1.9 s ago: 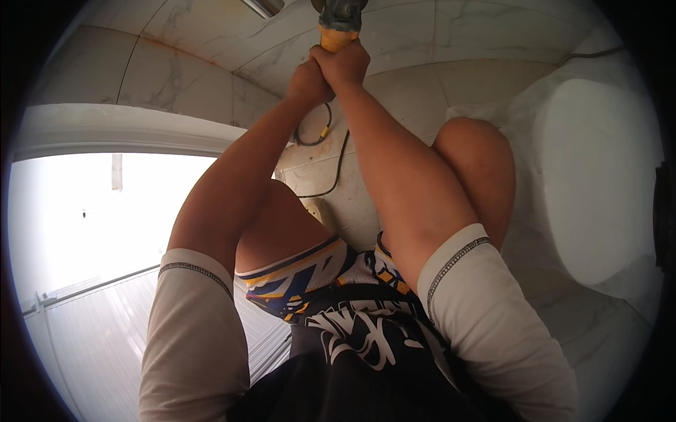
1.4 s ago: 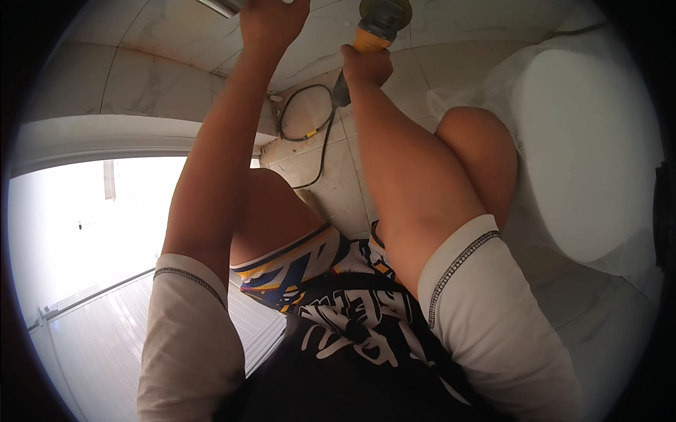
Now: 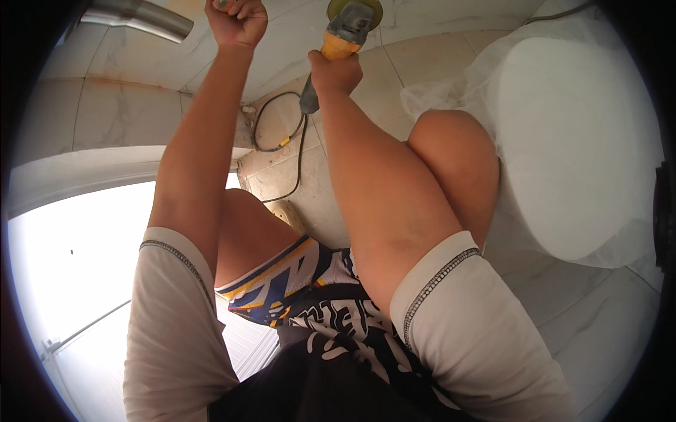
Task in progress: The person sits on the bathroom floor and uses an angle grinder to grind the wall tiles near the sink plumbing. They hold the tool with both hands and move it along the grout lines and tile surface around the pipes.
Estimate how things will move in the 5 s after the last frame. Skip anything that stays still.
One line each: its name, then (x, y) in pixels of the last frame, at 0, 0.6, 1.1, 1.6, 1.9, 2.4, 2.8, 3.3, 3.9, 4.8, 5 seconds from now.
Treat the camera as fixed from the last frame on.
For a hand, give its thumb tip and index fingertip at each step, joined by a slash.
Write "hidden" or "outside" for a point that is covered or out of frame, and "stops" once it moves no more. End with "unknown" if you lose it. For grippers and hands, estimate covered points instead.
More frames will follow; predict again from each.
yellow and gray angle grinder: (339, 46) (339, 47) (345, 48) (351, 36) (351, 31) (333, 27) (333, 23) (336, 28) (311, 28) (302, 21) (301, 21)
small pipe offcut: (223, 3) (223, 62) (227, 103) (235, 168) (246, 169) hidden hidden hidden hidden hidden hidden
left hand: outside outside (238, 94)/(229, 109) (241, 167)/(233, 167) (233, 163)/(224, 161) (290, 232)/(307, 196) outside outside (306, 80)/(284, 54) (300, 62)/(280, 46) (299, 62)/(279, 47)
right hand: (312, 54)/(339, 55) (314, 56)/(342, 56) (316, 57)/(344, 56) (324, 46)/(353, 48) (324, 45)/(352, 45) (307, 38)/(332, 35) (307, 40)/(333, 33) (308, 41)/(334, 36) (284, 39)/(313, 32) (274, 35)/(301, 25) (272, 35)/(300, 25)

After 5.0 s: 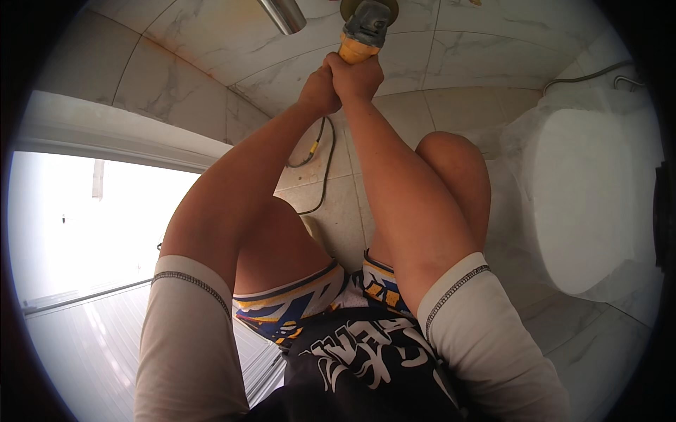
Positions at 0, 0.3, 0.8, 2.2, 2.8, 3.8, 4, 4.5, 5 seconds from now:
yellow and gray angle grinder: (358, 50) (357, 50) (355, 51) (356, 50) (362, 51) (353, 59) (351, 57) (350, 60) (343, 60)
left hand: (348, 90)/(331, 70) (347, 90)/(331, 69) (346, 93)/(330, 70) (342, 94)/(329, 71) (348, 96)/(334, 73) (339, 103)/(324, 79) (339, 101)/(322, 76) (337, 105)/(319, 79) (331, 108)/(310, 83)
right hand: (330, 56)/(357, 53) (330, 57)/(357, 56) (328, 59)/(356, 56) (328, 59)/(355, 57) (333, 61)/(362, 60) (324, 70)/(354, 66) (321, 69)/(351, 64) (319, 73)/(349, 67) (310, 75)/(341, 68)

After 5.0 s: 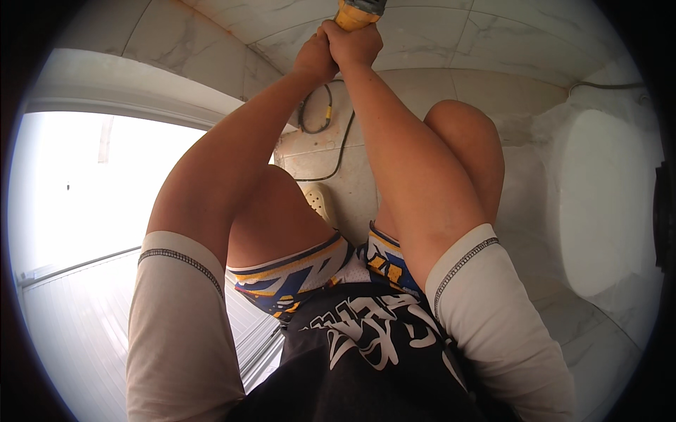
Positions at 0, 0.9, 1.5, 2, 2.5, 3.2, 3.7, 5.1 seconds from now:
yellow and gray angle grinder: (356, 17) (343, 38) (387, 15) (381, 13) (382, 10) outside (375, 1) (377, 7)
left hand: (344, 59)/(326, 37) (347, 83)/(329, 69) (373, 58)/(357, 36) (368, 54)/(353, 30) (368, 52)/(353, 28) (366, 39)/(350, 18) (365, 42)/(347, 19) (364, 51)/(350, 29)
right hand: (325, 26)/(354, 24) (317, 53)/(345, 47) (357, 21)/(385, 22) (350, 18)/(378, 18) (350, 16)/(380, 16) (349, 4)/(376, 5) (347, 7)/(374, 5) (347, 13)/(376, 15)

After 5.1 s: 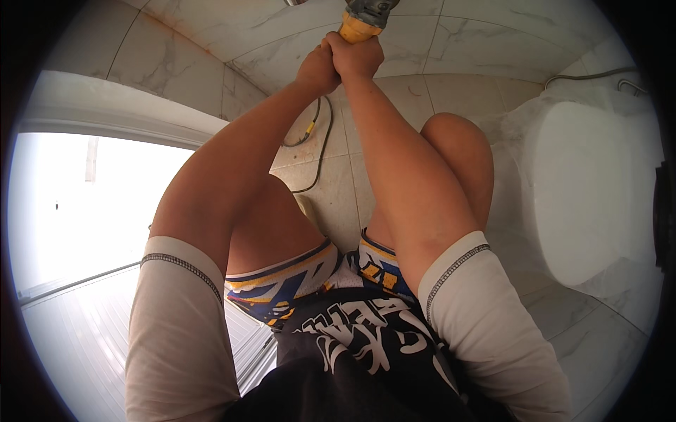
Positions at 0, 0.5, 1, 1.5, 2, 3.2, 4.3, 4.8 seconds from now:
yellow and gray angle grinder: (359, 28) (357, 30) (353, 30) (352, 29) (343, 30) stops
right hand: (328, 36)/(357, 37) (328, 38)/(357, 37) (323, 40)/(352, 37) (324, 38)/(352, 36) (315, 40)/(345, 35) stops

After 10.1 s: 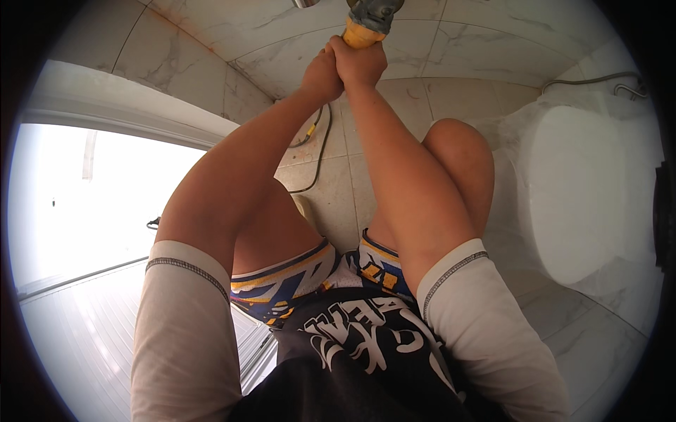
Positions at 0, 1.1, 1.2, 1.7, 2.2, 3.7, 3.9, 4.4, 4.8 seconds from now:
right hand: (333, 42)/(361, 42) (340, 32)/(367, 33) (337, 37)/(363, 38) (332, 43)/(358, 43) (329, 45)/(357, 44) (327, 43)/(349, 44) stops

